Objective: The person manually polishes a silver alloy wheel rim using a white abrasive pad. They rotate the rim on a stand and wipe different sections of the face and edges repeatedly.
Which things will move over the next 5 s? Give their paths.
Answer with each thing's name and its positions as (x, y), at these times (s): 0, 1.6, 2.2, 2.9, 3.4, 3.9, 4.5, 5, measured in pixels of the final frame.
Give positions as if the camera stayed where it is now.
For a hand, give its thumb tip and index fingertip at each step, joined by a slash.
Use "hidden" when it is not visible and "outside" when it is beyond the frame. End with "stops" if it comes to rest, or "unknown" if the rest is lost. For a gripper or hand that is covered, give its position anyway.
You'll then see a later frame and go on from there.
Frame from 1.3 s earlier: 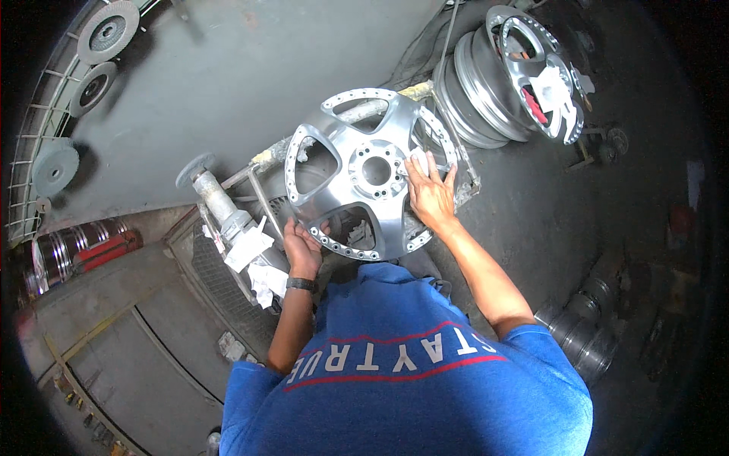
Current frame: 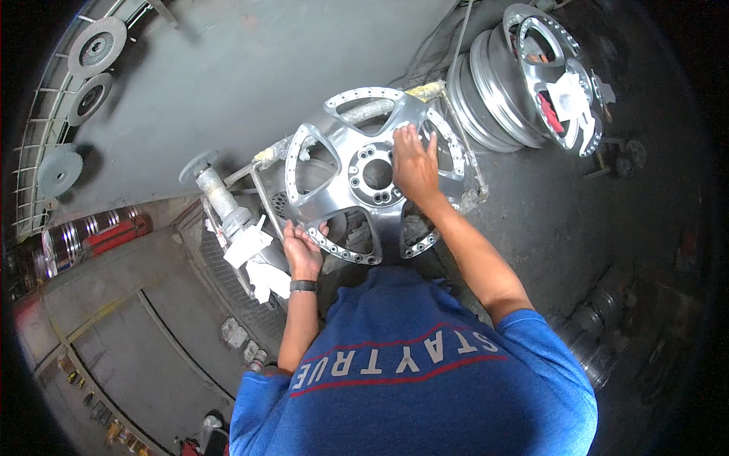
white polishing pad: (406, 130) (401, 123) (397, 96) (422, 117) (421, 113) (403, 100) (405, 119) (409, 103)
left hand: (286, 221)/(303, 219) (279, 232)/(297, 224) (279, 239)/(295, 236) (281, 240)/(298, 234) (280, 237)/(298, 231) (282, 236)/(300, 233) (279, 237)/(296, 230) (278, 237)/(294, 228)
right hand: (400, 156)/(399, 136) (394, 143)/(389, 125) (403, 105)/(397, 96) (422, 119)/(417, 112) (425, 115)/(422, 113) (408, 115)/(403, 106) (405, 139)/(395, 124) (414, 116)/(411, 108)

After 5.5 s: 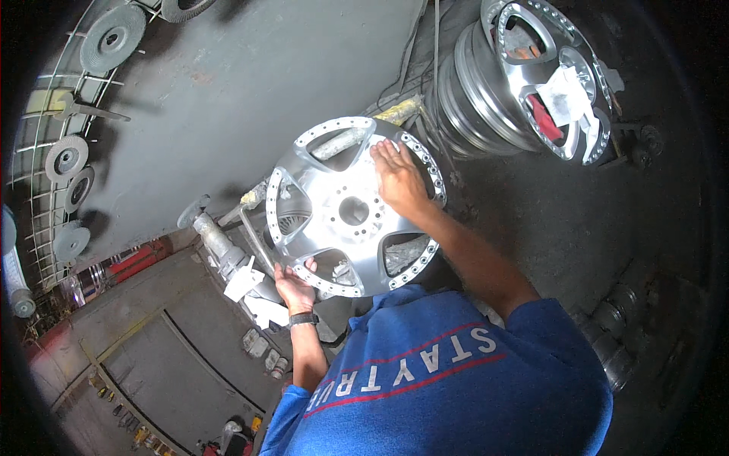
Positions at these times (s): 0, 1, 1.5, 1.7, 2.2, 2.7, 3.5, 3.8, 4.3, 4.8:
white polishing pad: (379, 146) (372, 149) (379, 126) (364, 165) (374, 148) (374, 150) (361, 160) (367, 151) (295, 142) (346, 114)
left hand: (275, 264)/(292, 254) (275, 264)/(292, 255) (277, 267)/(300, 258) (280, 270)/(303, 260) (283, 276)/(306, 264) (285, 277)/(307, 265) (289, 271)/(312, 261) (288, 274)/(311, 263) (288, 280)/(310, 265) (294, 279)/(315, 264)
right hand: (379, 160)/(378, 144) (376, 165)/(371, 147) (387, 140)/(383, 130) (371, 178)/(362, 165) (379, 171)/(372, 155) (378, 171)/(370, 158) (363, 189)/(354, 168) (377, 172)/(367, 155) (306, 145)/(312, 143) (344, 114)/(347, 113)

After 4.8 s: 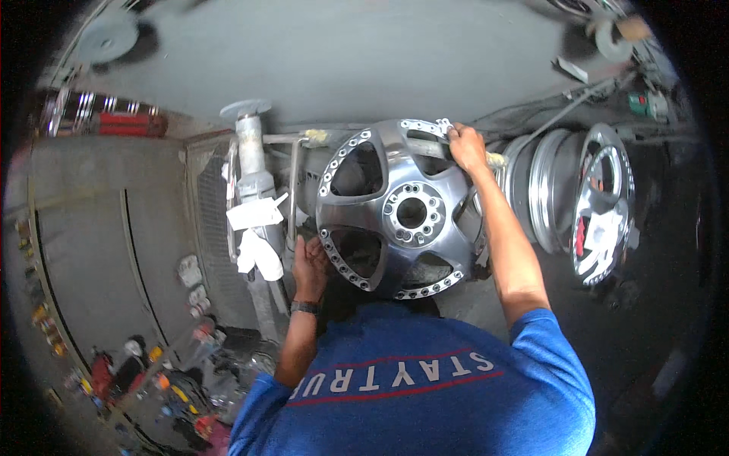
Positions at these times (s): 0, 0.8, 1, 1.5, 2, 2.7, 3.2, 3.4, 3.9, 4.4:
white polishing pad: (445, 128) (362, 139) (328, 225) (336, 244) (338, 246) (413, 320) (407, 315) (386, 319) (354, 326) (405, 291)
left hand: (296, 237)/(324, 235) (308, 232)/(340, 229) (309, 229)/(342, 226) (303, 238)/(323, 223) (313, 304)/(327, 283) (379, 324)/(384, 308) (400, 328)/(398, 315) (371, 333)/(369, 313) (340, 320)/(343, 312) (303, 279)/(305, 276)
right hand: (446, 127)/(444, 127) (358, 156)/(352, 144) (339, 222)/(332, 214) (351, 252)/(339, 243) (356, 251)/(341, 244) (424, 318)/(420, 309) (419, 326)/(422, 302) (401, 322)/(392, 305) (358, 329)/(360, 318) (396, 294)/(410, 290)

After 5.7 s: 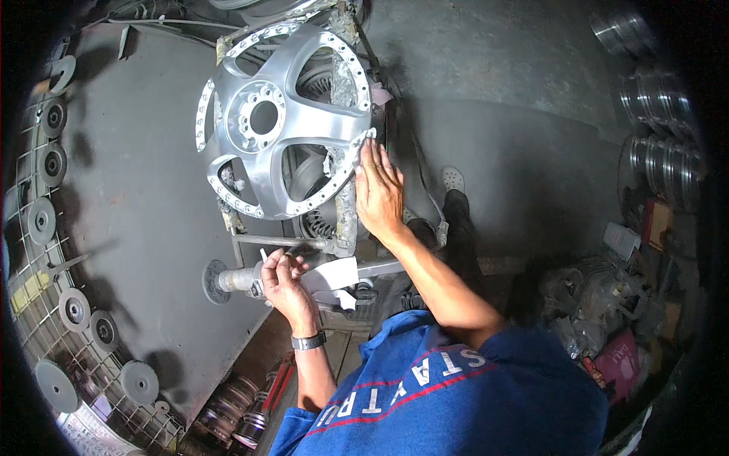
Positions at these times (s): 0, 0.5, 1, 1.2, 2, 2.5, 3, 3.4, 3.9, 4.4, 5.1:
white polishing pad: (367, 139) (366, 101) (295, 118) (356, 133) (290, 113) (320, 109) (320, 117) (274, 139) (356, 107) (365, 132) (392, 112)
left hand: (279, 259)/(279, 255) (280, 254)/(279, 249) (277, 259)/(274, 254) (269, 264)/(265, 258) (274, 271)/(271, 265) (274, 278)/(270, 272) (277, 279)/(273, 272) (278, 279)/(274, 273) (276, 271)/(273, 264) (274, 269)/(270, 262) (276, 260)/(273, 253)
right hand: (360, 164)/(366, 135) (363, 136)/(369, 107) (289, 154)/(295, 118) (340, 158)/(353, 124) (292, 138)/(294, 110) (320, 139)/(323, 111) (318, 143)/(317, 115) (281, 155)/(279, 128) (356, 137)/(363, 113) (360, 157)/(369, 131) (384, 114)/(389, 119)

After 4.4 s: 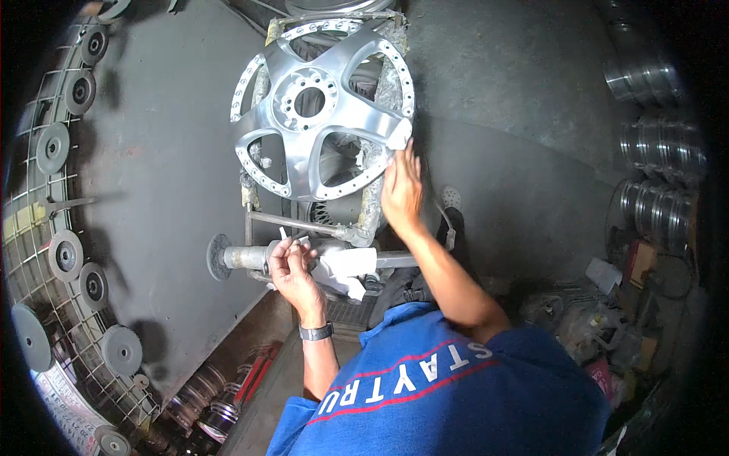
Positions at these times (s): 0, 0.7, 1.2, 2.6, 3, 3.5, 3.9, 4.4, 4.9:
white polishing pad: (400, 136) (423, 123) (406, 153) (413, 106) (412, 113) (409, 137) (414, 63) (375, 37) (364, 35)
left hand: (292, 247)/(288, 240) (295, 239)/(292, 232) (289, 231)/(286, 225) (295, 224)/(292, 218) (292, 224)/(288, 218) (295, 222)/(291, 217) (291, 231)/(288, 226) (319, 239)/(315, 237) (325, 232)/(321, 230)
right hand: (392, 157)/(403, 135) (416, 123)/(419, 129) (401, 145)/(404, 151) (407, 110)/(408, 119) (404, 119)/(409, 126) (404, 136)/(402, 142) (411, 71)/(414, 77) (375, 40)/(380, 42) (366, 38)/(369, 40)

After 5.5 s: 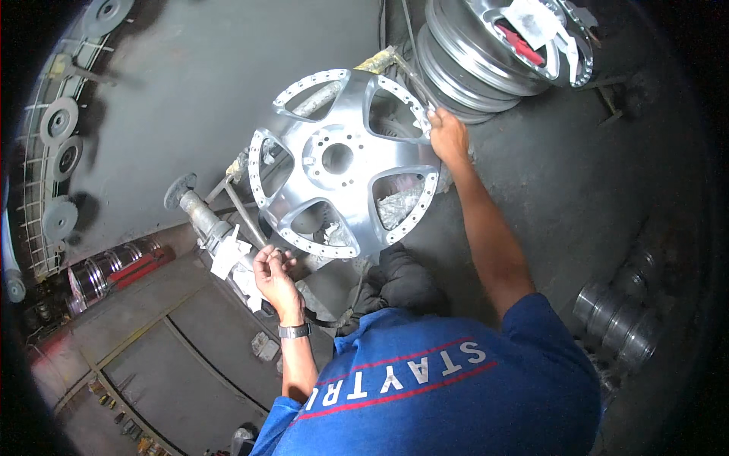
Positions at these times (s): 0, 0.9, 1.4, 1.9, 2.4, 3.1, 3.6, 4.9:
white polishing pad: (432, 113) (310, 78) (255, 179) (280, 221) (257, 155) (439, 100) (391, 225) (404, 291)
left hand: (273, 253)/(270, 247) (304, 287)/(300, 284) (329, 312)/(325, 311) (334, 310)/(328, 310) (331, 328)/(327, 326) (315, 289)/(311, 285) (331, 301)/(325, 295) (392, 305)/(390, 286)
right hand: (432, 116)/(437, 122) (307, 80)/(316, 78) (255, 179)/(256, 174) (281, 213)/(279, 214) (259, 154)/(261, 152) (437, 97)/(442, 98) (394, 227)/(389, 233) (415, 265)/(392, 266)

